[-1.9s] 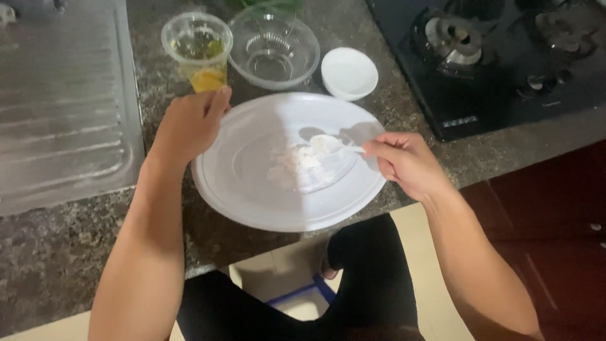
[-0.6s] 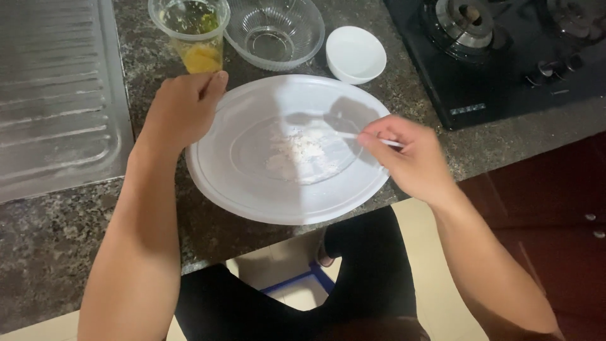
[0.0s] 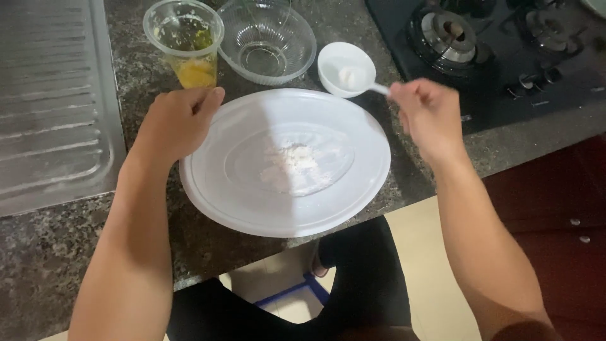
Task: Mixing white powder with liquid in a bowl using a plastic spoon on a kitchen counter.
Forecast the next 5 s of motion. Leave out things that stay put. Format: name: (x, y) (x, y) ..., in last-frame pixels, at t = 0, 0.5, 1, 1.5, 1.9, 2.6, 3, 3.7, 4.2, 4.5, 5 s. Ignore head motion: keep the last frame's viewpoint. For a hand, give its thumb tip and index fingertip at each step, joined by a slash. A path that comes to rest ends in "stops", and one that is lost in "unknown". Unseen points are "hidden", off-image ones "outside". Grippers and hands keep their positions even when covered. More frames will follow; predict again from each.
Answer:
white plastic spoon: (369, 85) (364, 81) (359, 81) (344, 128) (340, 137) (328, 154) (321, 154) (321, 154) (321, 142) (320, 155) (323, 155)
left hand: (215, 93)/(207, 128) (215, 95)/(212, 124) (215, 96)/(213, 119) (221, 106)/(217, 112) (222, 107)/(217, 111) (227, 109)/(216, 121) (225, 109)/(210, 121) (226, 109)/(215, 121) stops
right hand: (392, 86)/(388, 101) (378, 79)/(374, 88) (378, 81)/(371, 94) (369, 123)/(371, 139) (362, 135)/(361, 140) (346, 165)/(343, 158) (344, 163)/(341, 155) (345, 165)/(338, 156) (352, 156)/(347, 150) (347, 168)/(341, 161) (344, 167)/(344, 173)

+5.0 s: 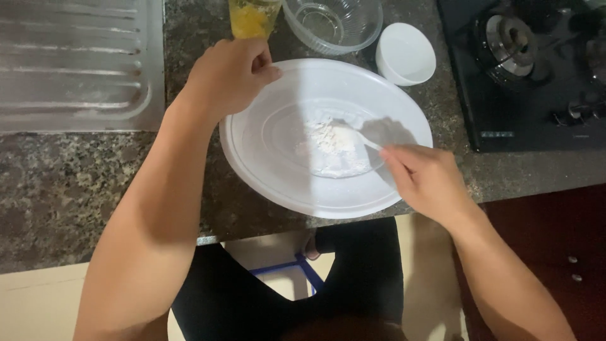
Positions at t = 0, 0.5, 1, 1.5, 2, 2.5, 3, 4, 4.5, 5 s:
white plastic spoon: (365, 141) (365, 136) (361, 144) (366, 137) (369, 132) (369, 129) (366, 132) (377, 138) (358, 150) (391, 155)
right hand: (386, 158)/(383, 164) (389, 156)/(378, 155) (382, 161)/(378, 163) (394, 154)/(381, 155) (395, 150)/(383, 152) (393, 142)/(409, 163) (390, 150)/(379, 150) (396, 154)/(385, 149) (379, 168)/(373, 166) (415, 168)/(404, 159)

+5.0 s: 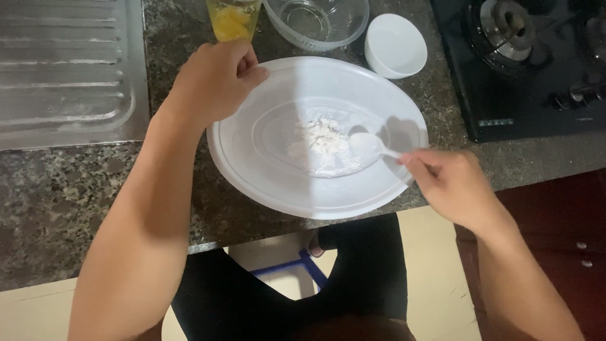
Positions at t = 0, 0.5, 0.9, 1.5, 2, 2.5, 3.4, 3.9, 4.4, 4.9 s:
white plastic spoon: (384, 151) (357, 148) (363, 142) (346, 142) (358, 139) (358, 136) (369, 137) (350, 150) (358, 158) (344, 163)
right hand: (409, 163)/(398, 155) (381, 168)/(371, 154) (397, 166)/(386, 155) (366, 138)/(362, 157) (393, 139)/(386, 144) (376, 143)/(370, 138) (394, 153)/(379, 144) (366, 166)/(356, 163) (382, 183)/(371, 168) (359, 184)/(354, 174)

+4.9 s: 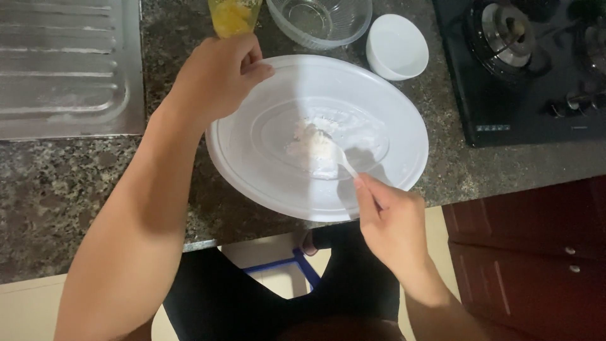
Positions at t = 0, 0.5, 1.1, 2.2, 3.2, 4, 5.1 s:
white plastic spoon: (345, 164) (367, 137) (326, 125) (313, 166) (323, 170) (355, 159) (362, 139)
right hand: (359, 186)/(355, 175) (386, 155)/(375, 141) (347, 137)/(338, 125) (333, 188)/(319, 172) (348, 193)/(333, 177) (384, 179)/(371, 166) (388, 158)/(377, 150)

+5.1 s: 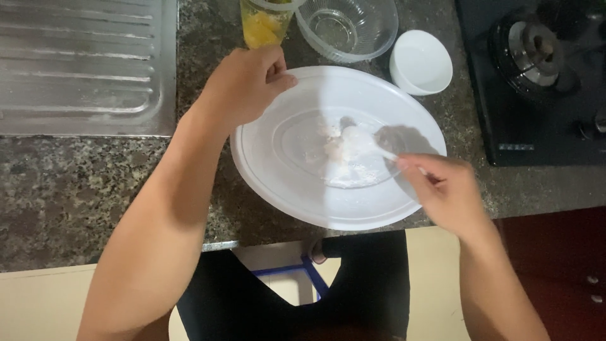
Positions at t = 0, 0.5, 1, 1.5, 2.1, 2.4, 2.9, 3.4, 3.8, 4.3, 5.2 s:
white plastic spoon: (381, 152) (377, 160) (387, 160) (376, 158) (373, 151) (375, 165) (356, 163) (365, 146) (359, 162) (383, 152) (389, 153)
right hand: (406, 172)/(395, 163) (405, 181)/(396, 170) (407, 179)/(397, 170) (412, 182)/(390, 164) (401, 175)/(386, 155) (414, 185)/(388, 172) (391, 185)/(368, 171) (409, 162)/(384, 154) (397, 182)/(376, 171) (407, 164)/(398, 152) (430, 179)/(402, 159)

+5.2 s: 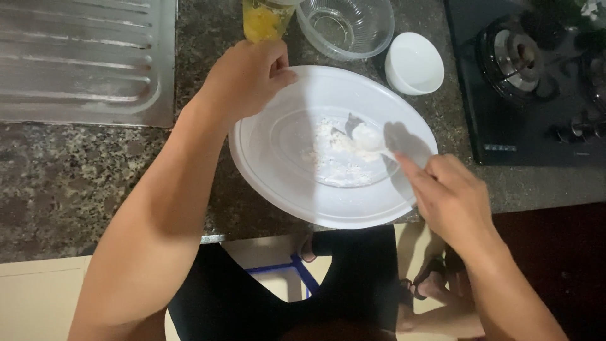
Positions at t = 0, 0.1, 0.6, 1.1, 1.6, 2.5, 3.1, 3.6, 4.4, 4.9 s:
white plastic spoon: (384, 150) (397, 150) (406, 163) (397, 162) (378, 166) (362, 131) (372, 136) (371, 139) (377, 141) (390, 136)
right hand: (423, 175)/(398, 154) (428, 171)/(411, 158) (428, 188)/(421, 178) (426, 186)/(415, 173) (411, 190)/(397, 182) (385, 151)/(376, 141) (395, 156)/(388, 141) (401, 158)/(390, 145) (407, 160)/(398, 151) (425, 161)/(413, 146)

